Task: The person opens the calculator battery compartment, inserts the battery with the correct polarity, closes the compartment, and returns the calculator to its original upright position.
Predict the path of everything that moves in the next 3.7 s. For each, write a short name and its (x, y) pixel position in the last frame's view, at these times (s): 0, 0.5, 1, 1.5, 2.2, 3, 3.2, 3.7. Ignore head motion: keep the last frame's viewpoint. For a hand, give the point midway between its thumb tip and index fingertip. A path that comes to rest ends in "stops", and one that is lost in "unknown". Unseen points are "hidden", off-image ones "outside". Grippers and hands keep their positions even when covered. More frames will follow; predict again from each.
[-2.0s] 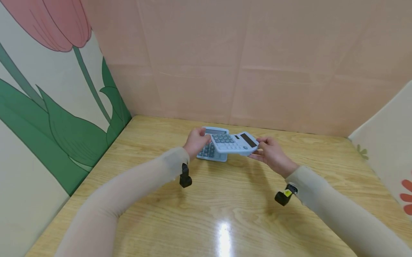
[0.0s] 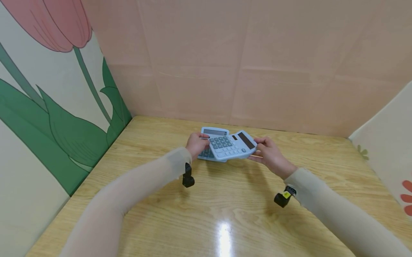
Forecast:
light blue calculator: (232, 146) (232, 145) (232, 143) (232, 142) (234, 141) (246, 139) stops
left hand: (217, 140) (217, 139) (217, 138) (217, 138) (219, 138) (235, 146) (239, 149) (244, 156)
right hand: (263, 143) (264, 143) (262, 142) (264, 140) (266, 139) (271, 125) stops

